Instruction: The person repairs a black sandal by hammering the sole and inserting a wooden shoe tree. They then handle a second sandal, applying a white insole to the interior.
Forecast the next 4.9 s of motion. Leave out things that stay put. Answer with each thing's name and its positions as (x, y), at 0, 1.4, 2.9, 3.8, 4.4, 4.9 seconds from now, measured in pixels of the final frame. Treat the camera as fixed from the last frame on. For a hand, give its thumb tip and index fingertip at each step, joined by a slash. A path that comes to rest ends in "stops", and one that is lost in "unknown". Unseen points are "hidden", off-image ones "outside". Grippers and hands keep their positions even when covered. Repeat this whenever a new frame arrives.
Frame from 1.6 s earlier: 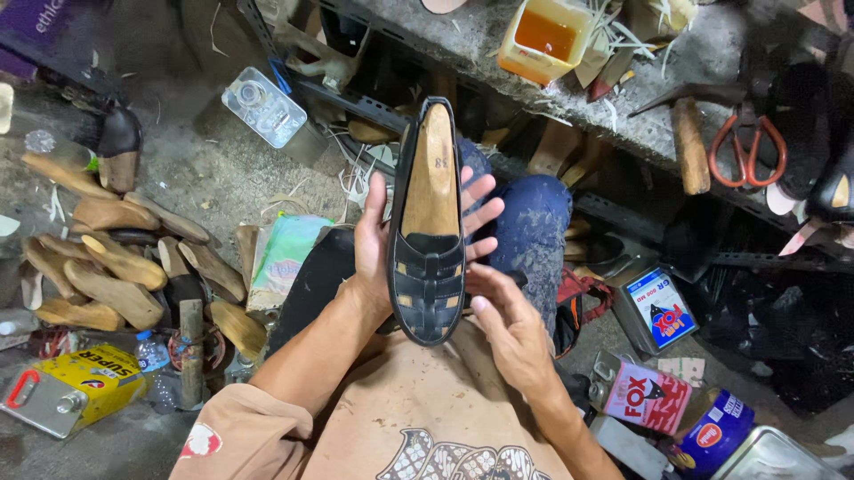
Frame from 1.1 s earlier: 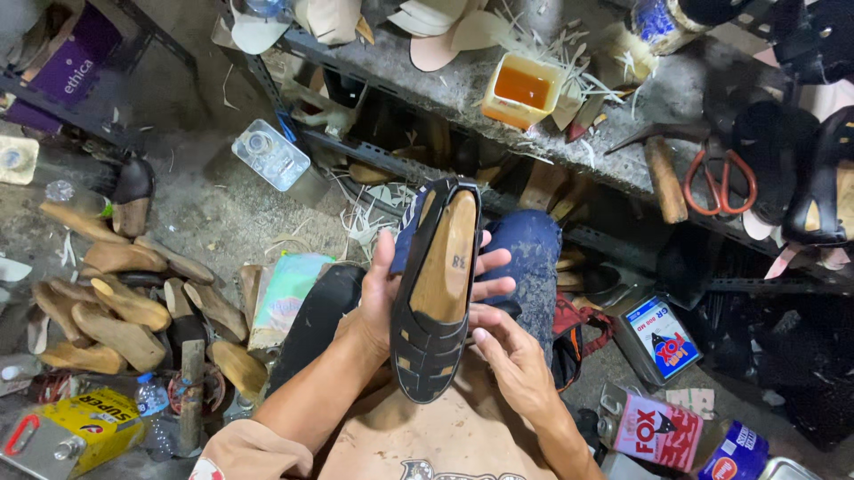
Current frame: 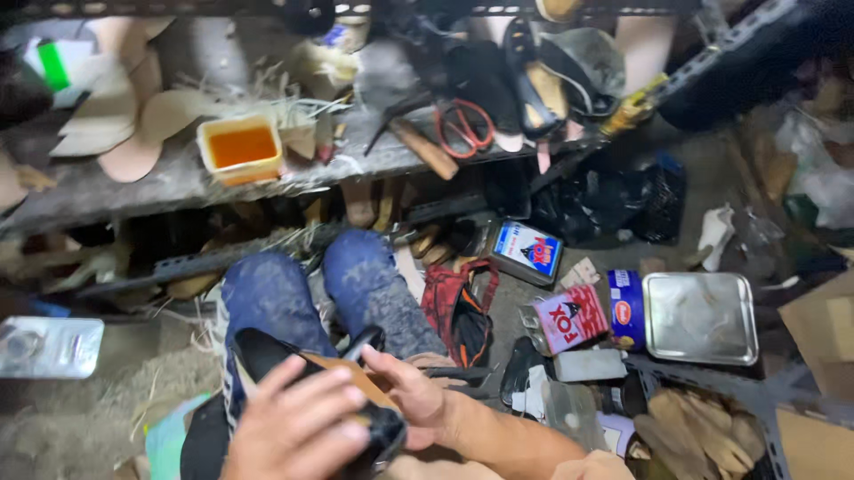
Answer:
black sandal on wooden last: (320, 393) (352, 355) (213, 453) stops
black sandal on wooden last: (536, 83) (539, 87) (235, 367) (239, 403) (268, 422) (147, 444)
left hand: (351, 453)/(365, 442) (343, 380)/(327, 337) (180, 371)/(232, 329) (175, 397)/(255, 331) (217, 396)/(297, 348) outside/(173, 374)
right hand: (367, 358)/(329, 394) (555, 103)/(552, 98) (382, 330)/(367, 312) (375, 342)/(360, 324) (371, 343)/(355, 326) (373, 338)/(355, 318)

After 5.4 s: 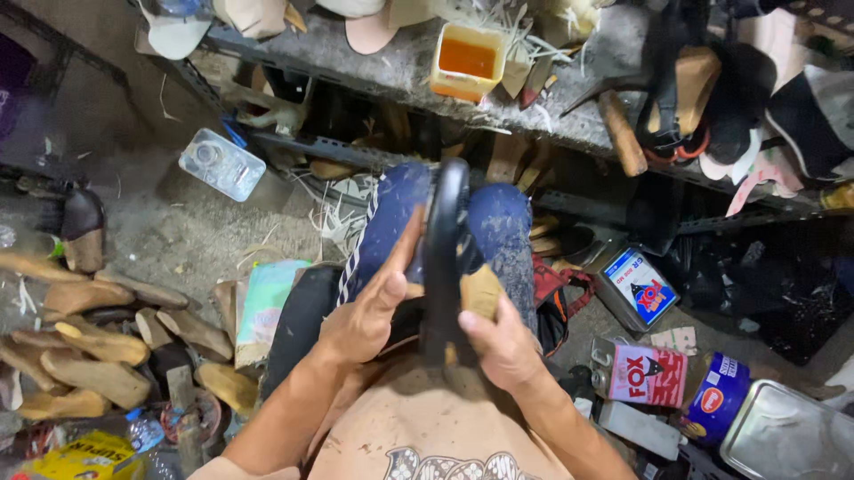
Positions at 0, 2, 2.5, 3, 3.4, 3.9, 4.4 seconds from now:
black sandal on wooden last: (454, 267) (427, 235) (443, 230) stops
black leather sandal upper: hidden outside outside outside (462, 247) (293, 321) (264, 319)
right hand: (465, 321)/(469, 275) (472, 271)/(453, 226) (541, 204)/(537, 168) (748, 72)/(756, 64) (506, 347)/(486, 336) (499, 269)/(511, 229) (476, 279)/(477, 230)

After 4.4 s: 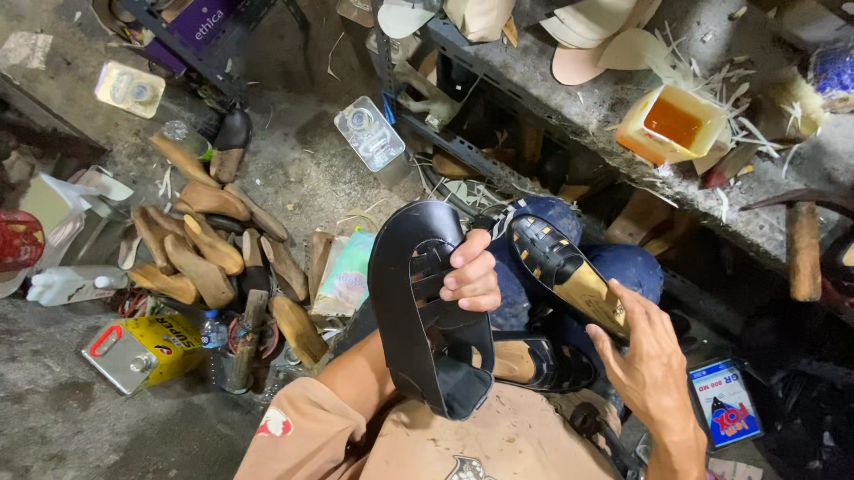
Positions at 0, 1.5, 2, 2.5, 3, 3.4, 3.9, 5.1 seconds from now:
black sandal on wooden last: (531, 363) (531, 363) (469, 338) (474, 291) (474, 271) (636, 80) (688, 21) (666, 50)
black sandal on wooden last: (571, 276) (601, 16) (595, 32) stops
black leather sandal upper: (427, 307) (361, 297) (329, 289) (351, 297) (407, 305) (395, 300) (411, 228) (467, 334)
left hand: (437, 271)/(453, 270) (346, 228)/(371, 249) (319, 231)/(329, 228) (342, 244)/(362, 265) (415, 282)/(430, 290) (350, 235)/(371, 222) (323, 235)/(324, 217) (351, 261)/(342, 280)
right hand: (594, 336)/(614, 288) (576, 51)/(623, 37) (466, 370)/(455, 313) (492, 332)/(472, 281) (480, 290)/(493, 254) (674, 102)/(648, 104) (707, 14)/(720, 1) (608, 366)/(641, 324)

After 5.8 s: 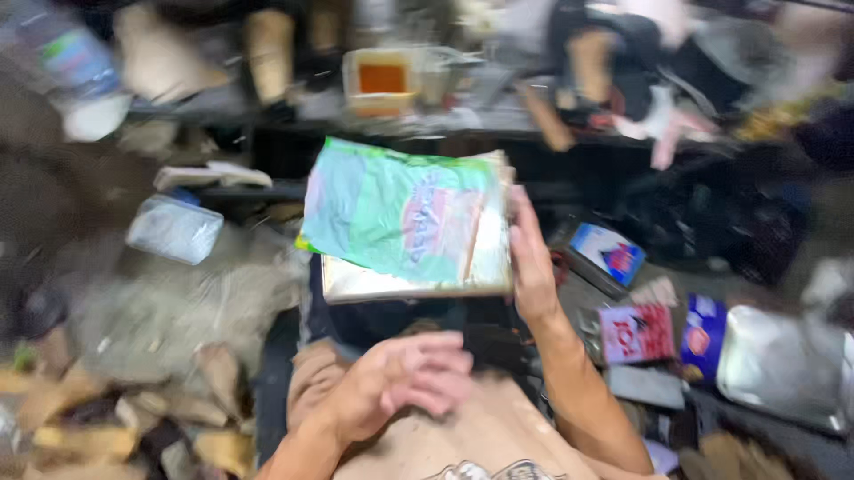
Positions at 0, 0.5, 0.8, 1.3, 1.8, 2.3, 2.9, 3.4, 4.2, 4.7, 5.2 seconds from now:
black leather sandal upper: (420, 327) (420, 327) (420, 327) (420, 327) (420, 327) (420, 327) (420, 327) (420, 327) (384, 307) (344, 316) (334, 349)
green plastic noodle wrapper: (398, 213) (395, 206) (390, 204) (419, 200) (405, 196) (404, 190) (374, 191) (388, 202) (159, 319) (235, 333) (235, 333)
flat-sided metal tin: (427, 253) (454, 247) (457, 248) (462, 246) (462, 246) (462, 246) (462, 246) (462, 246) (213, 334) hidden hidden
white heel insert piece: hidden hidden (468, 216) (483, 211) (476, 209) (476, 198) (604, 200) (482, 325) (476, 297) stops
left hand: (418, 358)/(450, 337) (487, 261)/(479, 259) (391, 204)/(406, 215) (388, 211)/(408, 219) (382, 212)/(402, 218) (385, 212)/(403, 217) (359, 216)/(386, 220) (485, 257)/(494, 191) (156, 373)/(168, 354) (365, 340)/(374, 333) (348, 358)/(352, 385)
right hand: (520, 238)/(516, 200) (520, 236)/(516, 205) (537, 232)/(536, 207) (473, 250)/(477, 249) (465, 235)/(472, 244) (474, 226)/(475, 230) (612, 219)/(601, 216) (484, 339)/(483, 328) (453, 330)/(462, 298) (441, 311)/(428, 291) (407, 333)/(390, 319)

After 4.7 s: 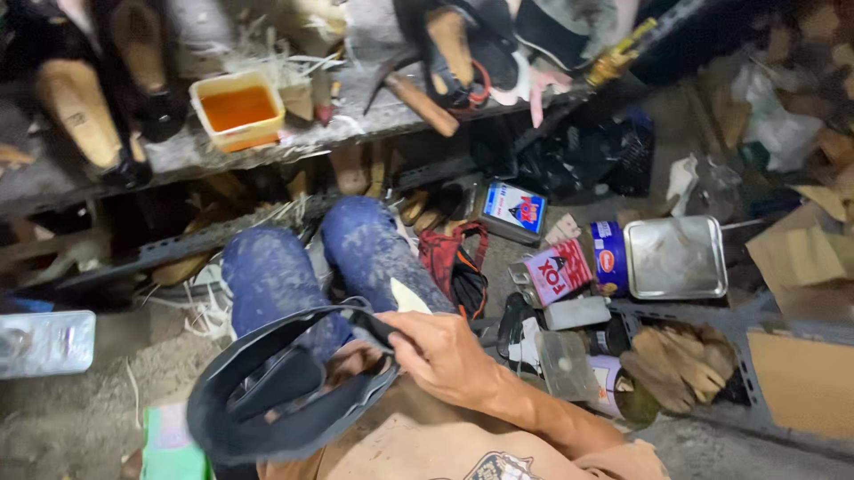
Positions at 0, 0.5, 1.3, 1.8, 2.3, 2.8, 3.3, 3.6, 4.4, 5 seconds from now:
black leather sandal upper: (294, 383) (268, 428) (296, 422) (306, 457) (248, 470) (308, 422) (329, 420) (337, 418) (273, 420) (354, 456)
white heel insert piece: (408, 299) (408, 299) (408, 299) (408, 299) (419, 303) (364, 293) (319, 313) (319, 312) (329, 321) (350, 331)
left hand: (325, 398)/(330, 382) (312, 422)/(325, 446) (354, 395)/(347, 394) (360, 386)/(337, 375) (307, 369)/(271, 349) (310, 338)/(293, 308) (312, 335)/(296, 308) (312, 342)/(294, 313) (326, 353)/(299, 310) (331, 344)/(309, 340)
right hand: (394, 343)/(375, 327) (369, 379)/(346, 370) (424, 333)/(400, 322) (414, 350)/(389, 338) (431, 309)/(425, 283) (371, 288)/(372, 274) (319, 300)/(318, 297) (317, 299)/(318, 295) (308, 301)/(311, 300) (354, 323)/(340, 314)

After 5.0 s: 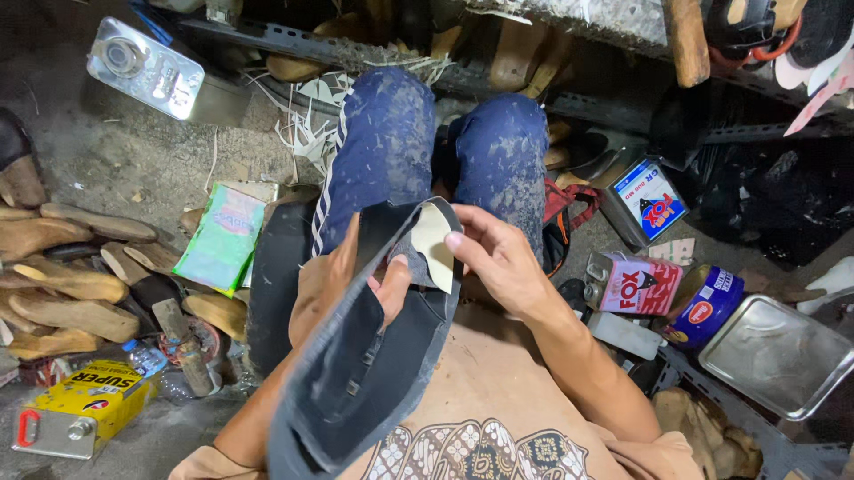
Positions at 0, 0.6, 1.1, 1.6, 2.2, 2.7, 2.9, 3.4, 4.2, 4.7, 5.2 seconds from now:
black leather sandal upper: (367, 340) (387, 351) (392, 348) (402, 351) (380, 369) (405, 371) (413, 367) (424, 364) (422, 355) (477, 219) (511, 228)
white heel insert piece: (432, 244) (454, 251) (439, 250) (433, 259) hidden hidden hidden hidden hidden hidden hidden
left hand: (410, 249)/(386, 225) (433, 289)/(409, 269) (441, 274)/(430, 315) (393, 254)/(398, 245) (395, 274)/(405, 281) (418, 283)/(423, 274) (399, 271)/(402, 267) (395, 272)/(398, 279) (403, 264)/(400, 271) (237, 228)/(210, 215) (268, 275)/(278, 296)
right hand: (444, 243)/(433, 222) (458, 254)/(466, 265) (446, 272)/(442, 263) (461, 260)/(450, 236) (427, 289)/(435, 243) (450, 275)/(439, 244) (442, 298)/(460, 272) (444, 286)/(461, 240) (445, 267)/(437, 264) (562, 261)/(563, 246) (611, 221)/(619, 192)

